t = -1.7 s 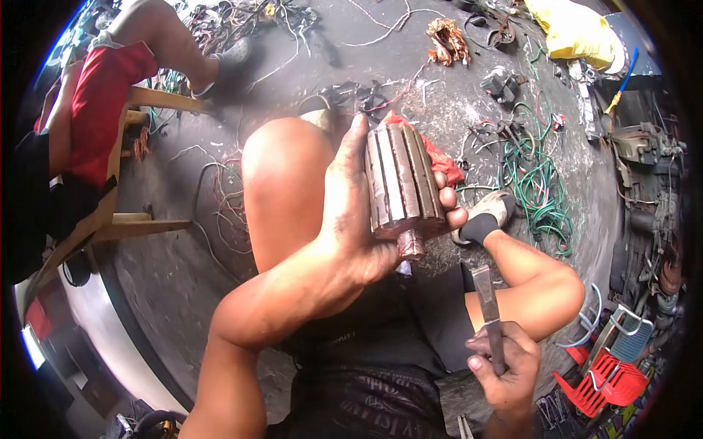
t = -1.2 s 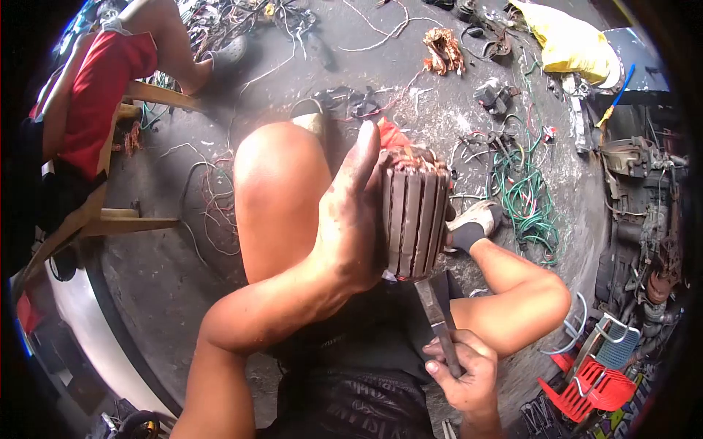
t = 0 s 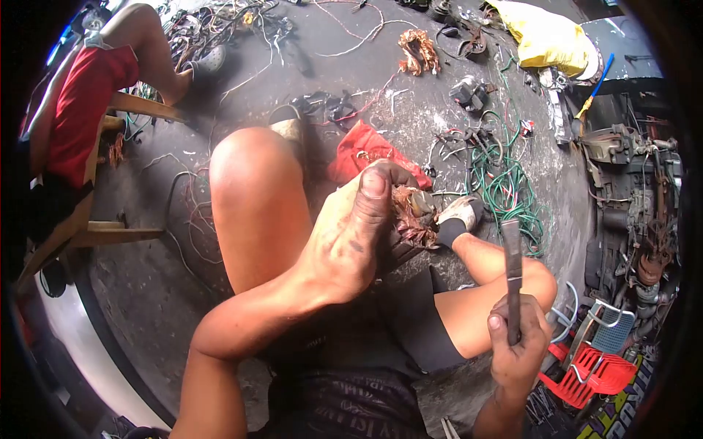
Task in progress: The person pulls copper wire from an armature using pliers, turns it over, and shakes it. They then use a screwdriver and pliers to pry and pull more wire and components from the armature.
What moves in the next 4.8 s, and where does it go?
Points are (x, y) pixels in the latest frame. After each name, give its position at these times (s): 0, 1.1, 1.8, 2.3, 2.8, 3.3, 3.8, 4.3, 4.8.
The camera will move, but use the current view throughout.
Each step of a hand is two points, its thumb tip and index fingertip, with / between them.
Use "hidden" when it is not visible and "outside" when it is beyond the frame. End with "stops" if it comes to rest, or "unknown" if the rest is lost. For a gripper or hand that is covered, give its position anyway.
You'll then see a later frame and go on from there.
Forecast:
slotted motor armature with copper windings: (404, 217) (441, 254) (438, 251) (445, 261) (441, 269) (447, 274) (436, 230) (397, 198) (333, 226)
steel combination pliers: (513, 274) (590, 270) (591, 263) (548, 307) (543, 313) (551, 301) (533, 282) (467, 285) (451, 316)
left hand: (374, 163)/(414, 191) (452, 315)/(459, 225) (453, 311)/(464, 220) (446, 318)/(466, 239) (440, 324)/(460, 249) (436, 324)/(465, 260) (470, 288)/(444, 219) (440, 186)/(413, 161) (256, 139)/(367, 163)
right hand: (494, 313)/(500, 310) (582, 284)/(576, 277) (575, 281)/(572, 273) (598, 301)/(601, 287) (590, 303)/(596, 290) (604, 317)/(615, 284) (577, 331)/(567, 303) (496, 341)/(484, 345) (457, 358)/(446, 342)

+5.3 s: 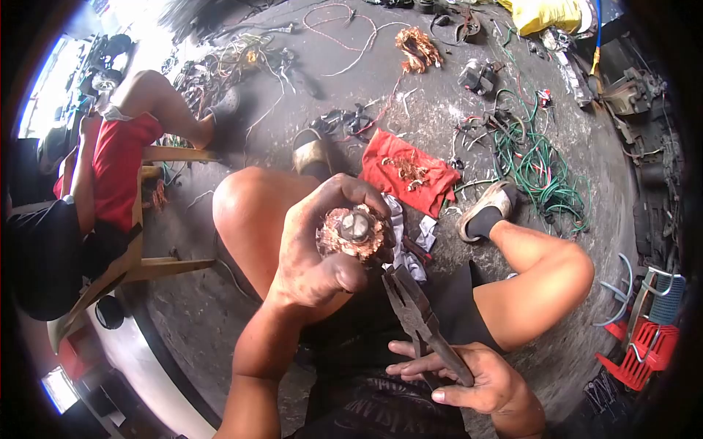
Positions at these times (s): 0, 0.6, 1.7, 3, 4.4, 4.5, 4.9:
slotted motor armature with copper windings: (353, 234) (366, 260) (326, 221) (356, 293) (246, 119) (275, 137) (307, 152)
steel combination pliers: (423, 323) (419, 340) (464, 226) (445, 377) (437, 191) (421, 179) (413, 164)
left hand: (346, 287)/(377, 204) (409, 299)/(387, 236) (259, 179)/(355, 173) (321, 376)/(389, 273) (258, 108)/(249, 101) (290, 135)/(277, 130) (314, 156)/(300, 145)
right hand: (433, 396)/(405, 366) (426, 396)/(427, 389) (462, 289)/(446, 252) outside/(440, 434) (447, 237)/(439, 220) (432, 220)/(426, 206) (420, 190)/(414, 184)

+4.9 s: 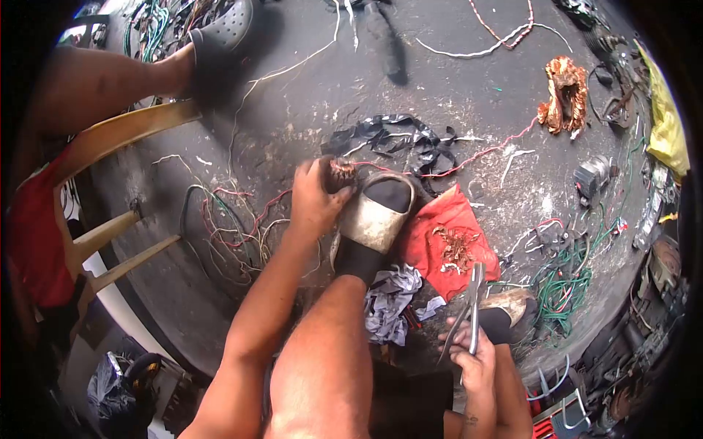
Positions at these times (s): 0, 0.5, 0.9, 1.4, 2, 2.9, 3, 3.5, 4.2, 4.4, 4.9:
slotted motor armature with copper windings: (338, 176) (328, 165) (328, 163) (378, 157) (374, 156) (370, 155) (373, 160) (362, 162) (376, 154) (381, 156) (391, 166)
steel combination pliers: (472, 304) (433, 294) (422, 313) (406, 308) (430, 277) (399, 220) (401, 221) (408, 222) stops
left hand: (348, 186)/(331, 158) (336, 177)/(317, 151) (339, 177)/(319, 150) (370, 166)/(379, 139) (365, 158)/(375, 141) (364, 156)/(358, 140) (366, 162)/(359, 145) (330, 140)/(327, 139) (376, 163)/(364, 135) (380, 170)/(378, 138) (391, 180)/(395, 118)
right hand: (457, 356)/(457, 336) (434, 331)/(433, 320) (423, 327)/(422, 316) (411, 330)/(410, 312) (430, 309)/(430, 302) (397, 235)/(407, 248) (396, 235)/(405, 249) (401, 236)/(408, 244) stops

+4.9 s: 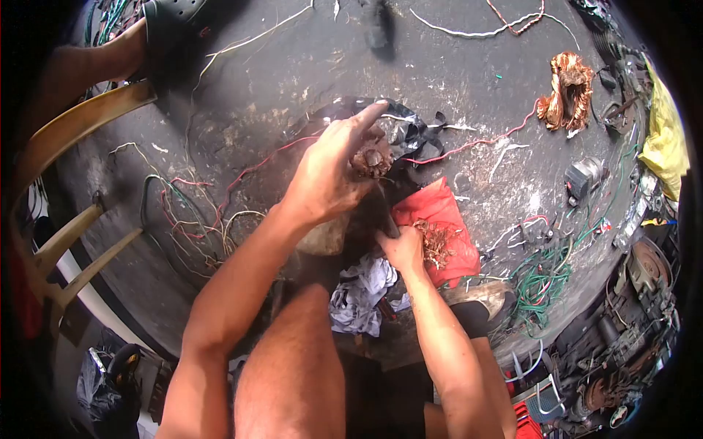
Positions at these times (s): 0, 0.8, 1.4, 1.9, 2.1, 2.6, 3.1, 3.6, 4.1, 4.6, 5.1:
slotted motor armature with copper windings: (371, 159) (352, 146) (362, 152) (363, 154) (364, 155) (361, 154) (366, 155) (367, 156) (369, 159) (372, 154) (386, 145)
left hand: (370, 174)/(380, 101) (364, 169)/(357, 118) (368, 171)/(366, 122) (369, 172)/(365, 124) (369, 173)/(365, 124) (372, 172)/(367, 119) (361, 171)/(366, 121) (375, 168)/(369, 120) (375, 168)/(369, 125) (369, 162)/(365, 122) (386, 153)/(383, 117)

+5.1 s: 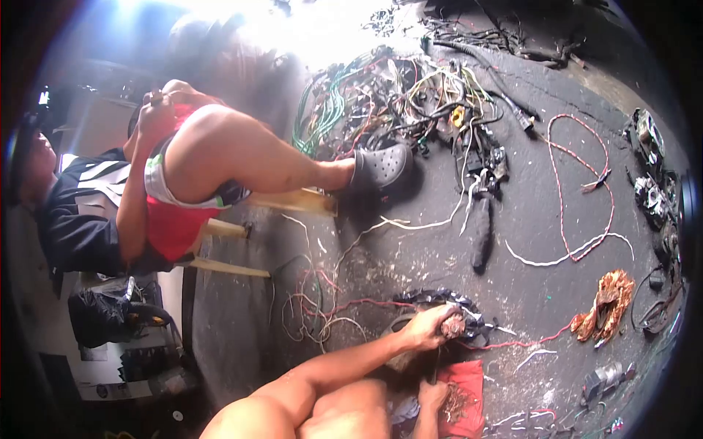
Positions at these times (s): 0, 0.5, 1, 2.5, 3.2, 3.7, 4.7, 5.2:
slotted motor armature with copper windings: (453, 326) (447, 329) (447, 329) (426, 333) (400, 374) (398, 379) (370, 387) (381, 392)
left hand: (451, 330)/(459, 308) (447, 330)/(455, 316) (446, 335)/(455, 310) (430, 345)/(443, 314) (400, 382)/(426, 355) (397, 390)/(425, 359) (339, 399)/(402, 393) (359, 413)/(405, 401)

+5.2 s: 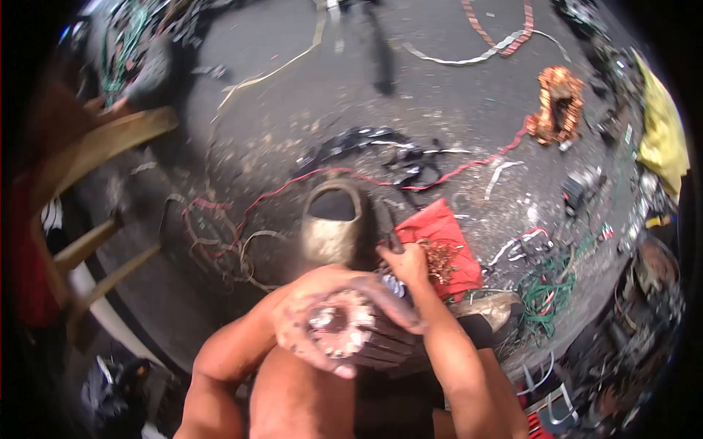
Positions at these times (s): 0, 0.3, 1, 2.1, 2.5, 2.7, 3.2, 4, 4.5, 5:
slotted motor armature with copper windings: (360, 327) (371, 269) (428, 234) hidden hidden hidden hidden hidden hidden hidden
steel combination pliers: (389, 230) (385, 239) (378, 236) outside hidden hidden hidden (655, 107) hidden hidden
left hand: (354, 381)/(405, 317) (374, 327)/(392, 265) (447, 272)/(439, 217) unknown
right hand: (379, 246)/(383, 252) (379, 246)/(391, 250) (380, 246)/(391, 253) outside unknown

